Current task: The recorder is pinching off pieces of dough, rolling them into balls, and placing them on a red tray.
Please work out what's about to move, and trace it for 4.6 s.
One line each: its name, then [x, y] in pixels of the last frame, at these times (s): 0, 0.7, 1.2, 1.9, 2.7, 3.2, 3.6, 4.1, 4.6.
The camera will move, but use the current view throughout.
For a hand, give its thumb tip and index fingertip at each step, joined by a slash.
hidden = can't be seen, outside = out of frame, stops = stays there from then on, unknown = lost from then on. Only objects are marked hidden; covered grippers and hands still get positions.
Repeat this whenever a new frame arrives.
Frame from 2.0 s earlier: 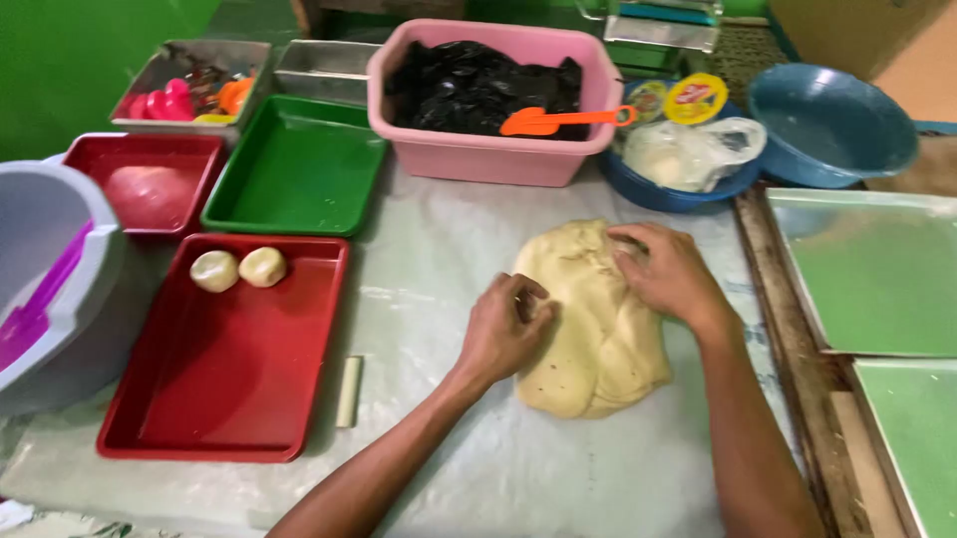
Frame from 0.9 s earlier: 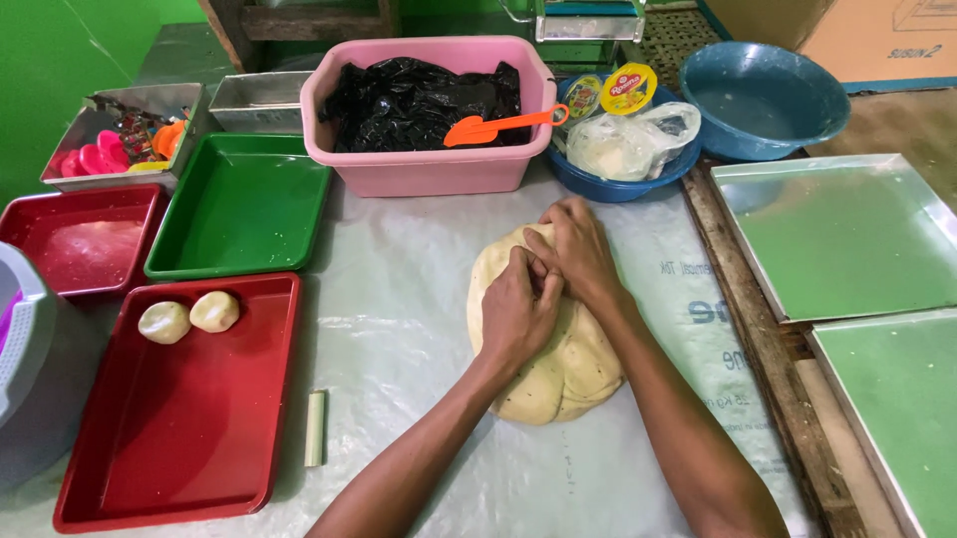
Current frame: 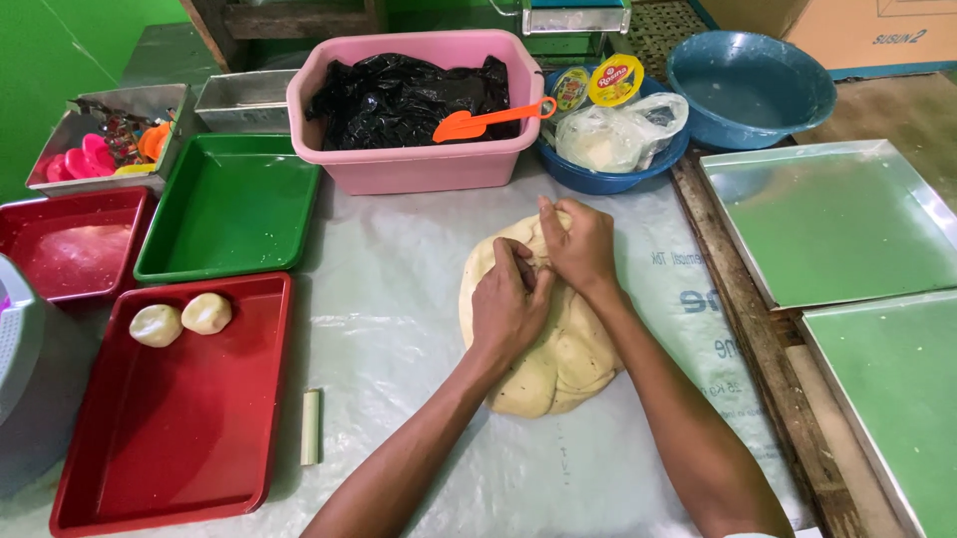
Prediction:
small piece of pale dough: [565, 223] [577, 226] [577, 230] [649, 247] [494, 247] [492, 254] [497, 261] [498, 253] [497, 261]
left hand: [545, 276]/[526, 260] [510, 272]/[484, 224] [555, 272]/[554, 232] [562, 274]/[539, 273] [462, 220]/[509, 206] [482, 220]/[509, 260] [493, 227]/[501, 276] [487, 230]/[495, 269] [507, 252]/[509, 279]
right hand: [544, 204]/[549, 224] [558, 203]/[570, 244] [558, 207]/[565, 247] [662, 184]/[672, 228] [516, 253]/[498, 221] [484, 267]/[476, 226] [509, 255]/[501, 237] [518, 237]/[515, 219] [503, 269]/[493, 240]

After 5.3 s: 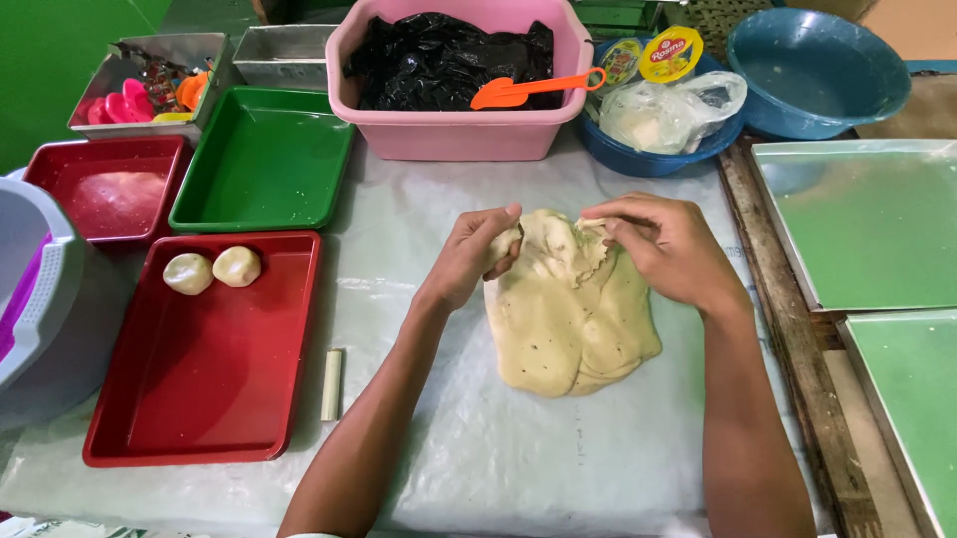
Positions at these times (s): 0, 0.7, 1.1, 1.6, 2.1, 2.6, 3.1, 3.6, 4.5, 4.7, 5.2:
small piece of pale dough: [504, 245] [504, 249] [504, 250] [507, 251] [522, 260] [538, 251] [549, 252] [486, 235] [486, 257] [487, 261] [558, 263]
left hand: [516, 210]/[521, 241] [520, 215]/[517, 257] [521, 220]/[532, 209] [519, 205]/[531, 204] [536, 210]/[555, 226] [549, 213]/[552, 254] [555, 219]/[555, 265] [474, 185]/[491, 222] [455, 183]/[493, 247] [451, 180]/[486, 253] [457, 207]/[568, 217]
right hand: [613, 229]/[590, 219] [591, 257]/[586, 243] [585, 255]/[580, 235] [581, 264]/[578, 240] [589, 240]/[563, 196] [555, 250]/[551, 228] [559, 251]/[558, 229] [565, 259]/[567, 238] [580, 226]/[580, 212] [548, 221]/[555, 207] [529, 221]/[524, 217]

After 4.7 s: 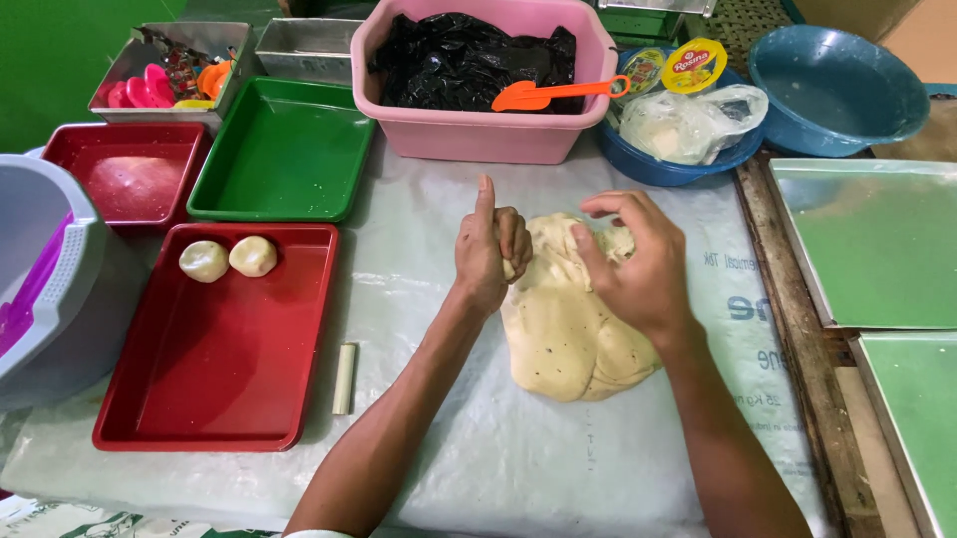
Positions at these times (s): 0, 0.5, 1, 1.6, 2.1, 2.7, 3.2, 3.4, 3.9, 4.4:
small piece of pale dough: [508, 262] [584, 266] [485, 288] [508, 287] [570, 289] [521, 278] [511, 286] [490, 285] [511, 242] [520, 252]
left hand: [478, 179]/[508, 253] [486, 206]/[593, 221] [430, 203]/[497, 170] [479, 246]/[472, 166] [590, 339]/[548, 204] [510, 263]/[466, 174] [525, 267]/[500, 171] [437, 216]/[445, 177] [533, 242]/[532, 234] [548, 262]/[544, 219]
right hand: [574, 224]/[582, 210] [557, 223]/[552, 219] [448, 303]/[463, 269] [524, 270]/[497, 228] [620, 238]/[575, 171] [565, 273]/[517, 213] [520, 259]/[492, 220] [499, 319]/[470, 248] [505, 267]/[524, 230] [517, 269]/[520, 226]

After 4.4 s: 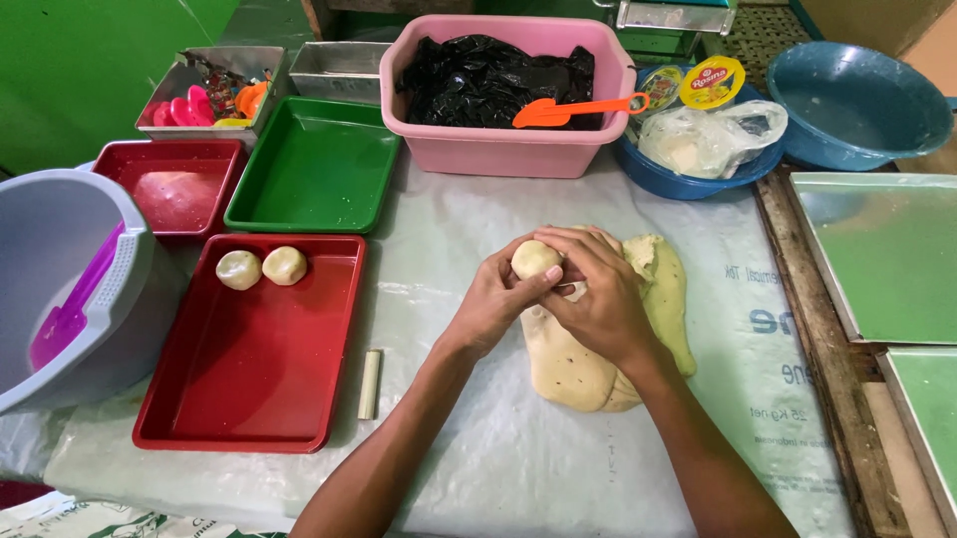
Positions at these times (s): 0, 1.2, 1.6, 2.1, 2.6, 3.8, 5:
small piece of pale dough: [534, 262] [547, 280] [550, 288] [547, 291] [560, 287] [554, 280] [538, 268]
left hand: [561, 271]/[557, 229] [559, 280]/[520, 234] [568, 286]/[523, 224] [566, 288]/[529, 219] [569, 278]/[536, 243] [558, 273]/[542, 228] [559, 271]/[546, 227]
right hand: [531, 278]/[534, 236] [546, 271]/[536, 265] [523, 301]/[517, 264] [519, 315]/[519, 244] [531, 295]/[541, 283] [528, 298]/[537, 245] [526, 303]/[543, 216]

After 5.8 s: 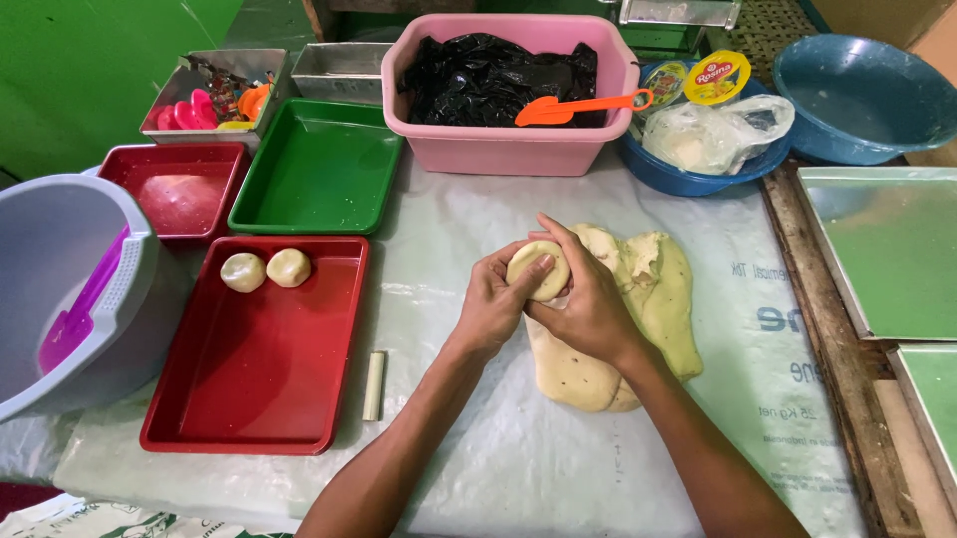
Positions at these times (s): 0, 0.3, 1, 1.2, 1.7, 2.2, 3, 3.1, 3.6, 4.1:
small piece of pale dough: [538, 269] [532, 261] [538, 258] [540, 257] [522, 280] [508, 276] [562, 270] [586, 283] [493, 310] [503, 311]
left hand: [552, 257]/[555, 243] [533, 251]/[541, 236] [543, 255]/[544, 212] [544, 256]/[542, 206] [502, 242]/[545, 213] [510, 228]/[514, 266] [481, 237]/[561, 264] [496, 233]/[583, 277] [444, 227]/[500, 202] [439, 267]/[425, 182]
right hand: [522, 300]/[540, 216] [517, 310]/[543, 215] [561, 258]/[558, 215] [560, 252]/[560, 225] [519, 287]/[519, 255] [549, 276]/[550, 246] [542, 274]/[545, 231] [562, 265]/[561, 256] [478, 381]/[483, 263] [509, 335]/[505, 253]

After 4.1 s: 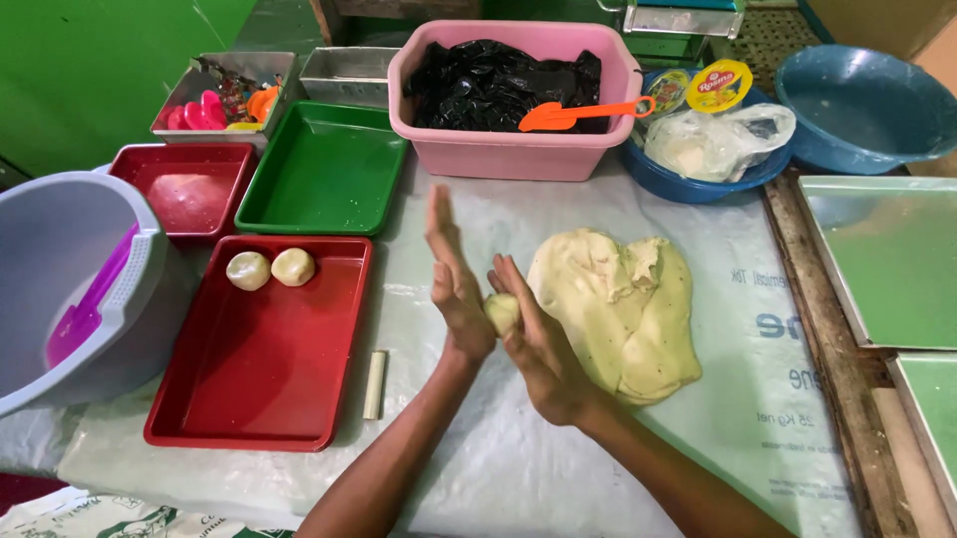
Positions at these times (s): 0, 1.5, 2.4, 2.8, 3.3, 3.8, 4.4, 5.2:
small piece of pale dough: [502, 312] [528, 303] [620, 328] [520, 301] [575, 314] [508, 297] [545, 271] [552, 284]
left hand: [440, 268]/[427, 186] [520, 266]/[479, 190] [643, 443]/[607, 252] [494, 239]/[457, 186] [610, 366]/[563, 223] [480, 223]/[481, 211] [559, 270]/[566, 263] [565, 279]/[569, 289]
right hand: [509, 336]/[506, 256] [547, 293]/[517, 244] [706, 243]/[638, 176] [542, 306]/[520, 248] [580, 235]/[568, 225] [513, 342]/[498, 260] [528, 286]/[561, 244] [527, 312]/[541, 232]

